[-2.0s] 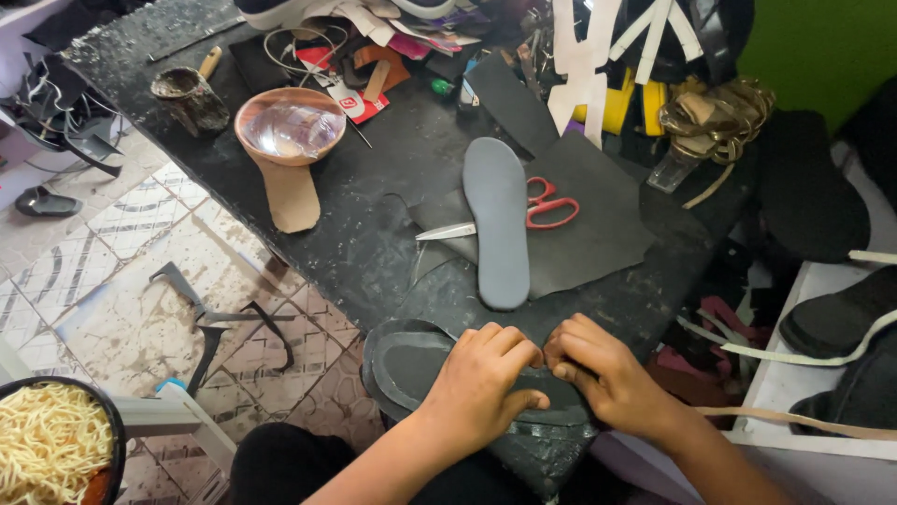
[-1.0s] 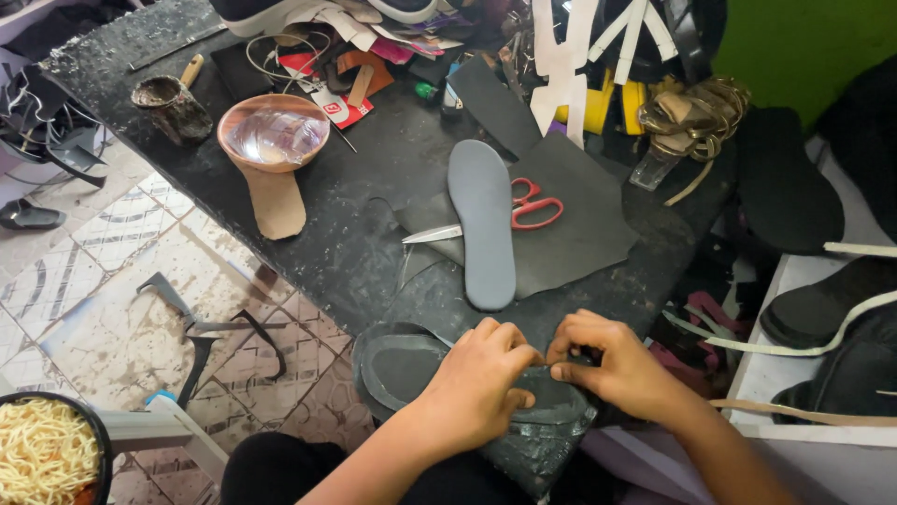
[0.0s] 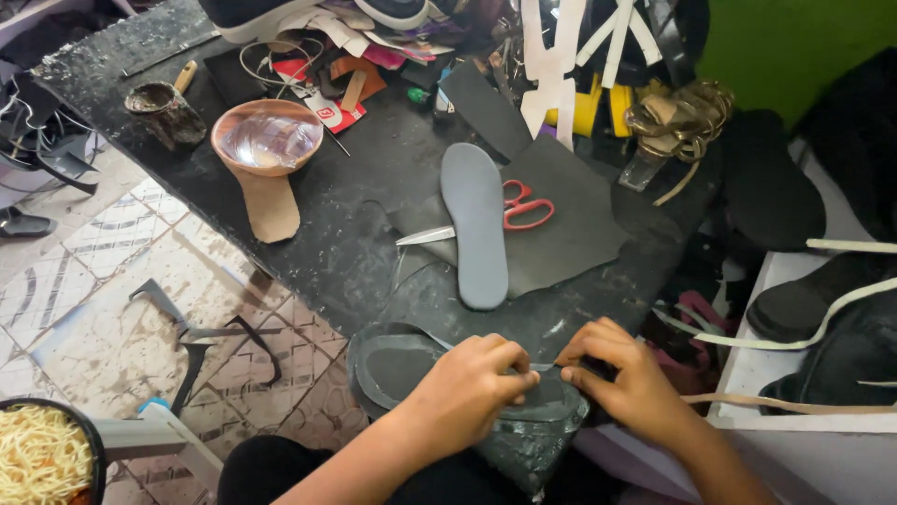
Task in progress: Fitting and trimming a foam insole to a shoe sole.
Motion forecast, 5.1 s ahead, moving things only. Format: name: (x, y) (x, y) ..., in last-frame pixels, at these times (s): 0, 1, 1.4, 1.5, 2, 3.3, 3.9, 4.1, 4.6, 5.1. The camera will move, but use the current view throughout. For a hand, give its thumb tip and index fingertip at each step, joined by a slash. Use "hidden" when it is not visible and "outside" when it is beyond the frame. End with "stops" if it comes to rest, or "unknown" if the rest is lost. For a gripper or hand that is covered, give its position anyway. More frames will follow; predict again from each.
black insole with gray folded edging: (465, 384) (452, 383) (453, 378) (455, 381) (452, 378) (444, 393) stops
left hand: (514, 404)/(533, 388) (525, 417)/(530, 378) (524, 414)/(533, 382) (524, 415)/(535, 385) (530, 416)/(534, 382) (549, 439)/(542, 386) (546, 443)/(537, 372) (548, 442)/(536, 372) (542, 435)/(538, 371) (541, 431)/(538, 372)
right hand: (564, 382)/(564, 366) (550, 383)/(552, 379) (567, 407)/(538, 385) (573, 414)/(540, 388) (558, 393)/(558, 375) (559, 386)/(561, 375) (557, 368)/(558, 371) (565, 382)/(552, 361) (553, 382)/(552, 374) (558, 387)/(563, 383)

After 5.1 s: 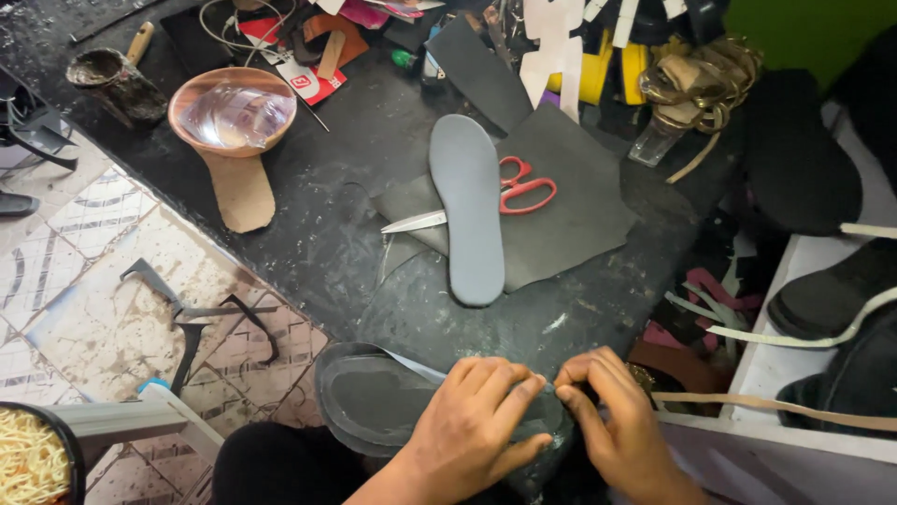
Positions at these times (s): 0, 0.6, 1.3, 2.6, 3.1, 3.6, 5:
right hand: (561, 392)/(567, 388) (569, 423)/(551, 384) (574, 415)/(564, 386) (575, 410)/(564, 387) (574, 404)/(566, 394) (567, 401)/(570, 393) (577, 406)/(572, 381)

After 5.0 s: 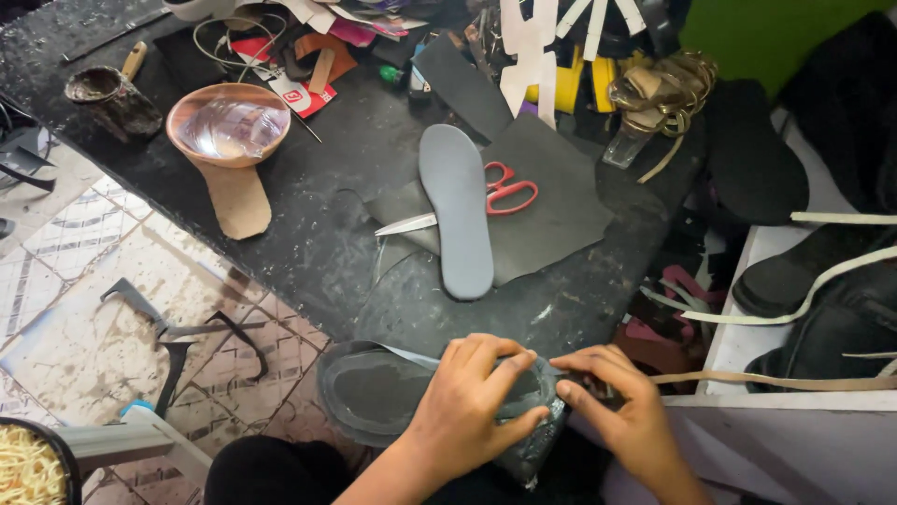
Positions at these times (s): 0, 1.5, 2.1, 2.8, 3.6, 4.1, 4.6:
right hand: (561, 390)/(557, 367) (557, 379)/(560, 374) (557, 380)/(561, 372) (555, 406)/(537, 367) (566, 400)/(561, 368) stops

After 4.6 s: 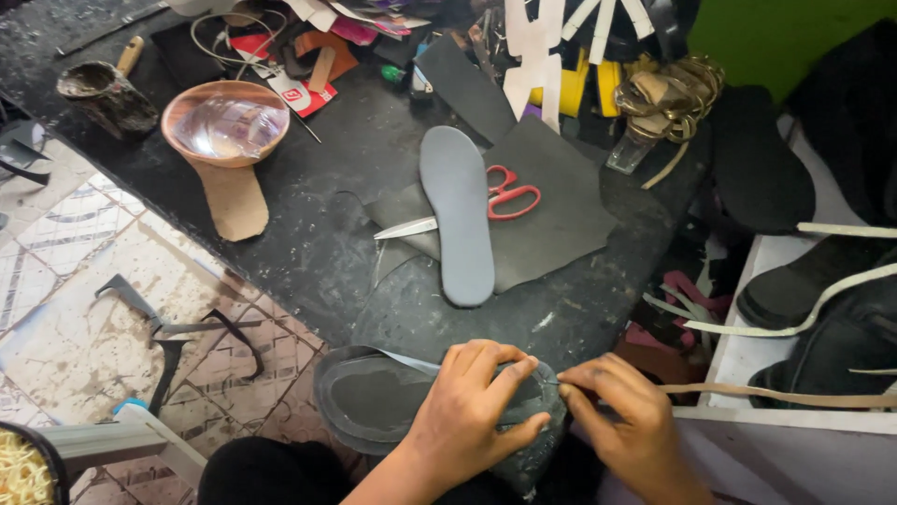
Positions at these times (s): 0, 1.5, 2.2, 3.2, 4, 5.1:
left hand: (541, 422)/(532, 363) (547, 423)/(531, 358) (530, 403)/(531, 366) (542, 420)/(543, 345) (537, 412)/(534, 336) (533, 411)/(534, 348)
right hand: (566, 392)/(567, 379) (564, 397)/(565, 377) (559, 383)/(562, 361) (570, 388)/(561, 366) (572, 383)/(571, 360) (553, 386)/(556, 364)

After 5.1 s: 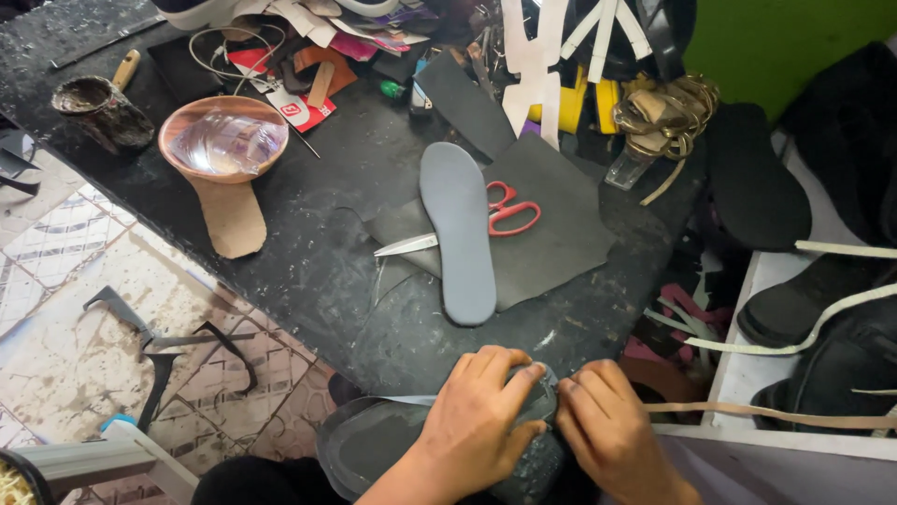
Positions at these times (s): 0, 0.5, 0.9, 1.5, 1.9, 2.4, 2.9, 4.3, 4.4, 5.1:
black insole with gray folded edging: (439, 421) (437, 423) (449, 413) (467, 410) (462, 415) (455, 421) (453, 435) (446, 445) stops
left hand: (539, 432)/(540, 369) (520, 411)/(536, 367) (543, 420)/(538, 355) (536, 379)/(501, 309) (500, 365)/(497, 334) (486, 371)/(486, 348) (493, 374)/(486, 356) (460, 371)/(467, 349) (447, 352)/(461, 357) (458, 362)/(458, 366)
right hand: (558, 406)/(561, 384) (533, 432)/(536, 404) (607, 383)/(598, 366) (563, 364)/(561, 342) (536, 366)/(525, 339) (514, 364)/(514, 348) (503, 371)/(513, 359) (491, 378)/(492, 350) (476, 396)/(474, 357) (485, 362)/(491, 367)

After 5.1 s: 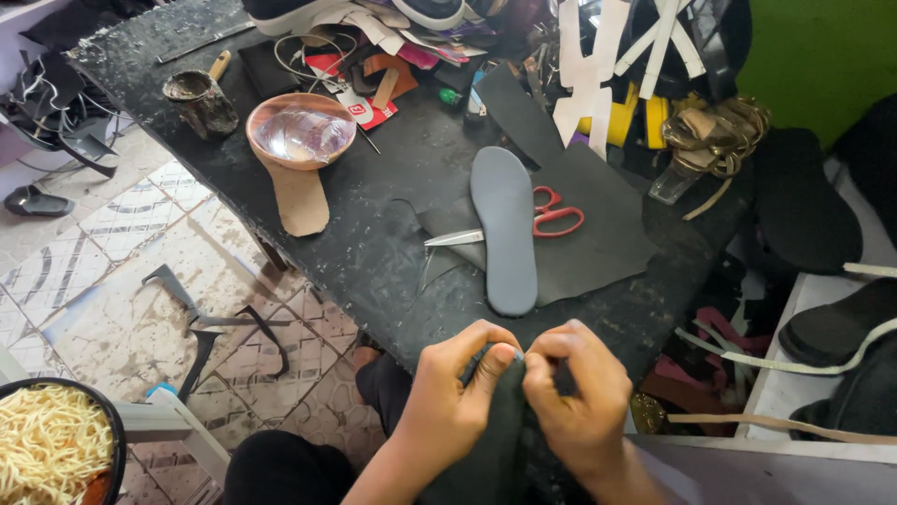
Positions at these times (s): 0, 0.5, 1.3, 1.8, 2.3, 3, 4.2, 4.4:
left hand: (512, 348)/(510, 354) (497, 335)/(496, 347) (504, 348)/(497, 353) (497, 339)/(494, 352) (484, 333)/(485, 346) (492, 347)/(490, 357) (493, 346)/(482, 357) (492, 346)/(480, 357)
right hand: (534, 354)/(540, 358) (522, 374)/(521, 351) (511, 385)/(516, 369) (521, 432)/(512, 407) (510, 391)/(521, 363) (517, 374)/(522, 367) (535, 368)/(526, 376) (524, 390)/(530, 371)

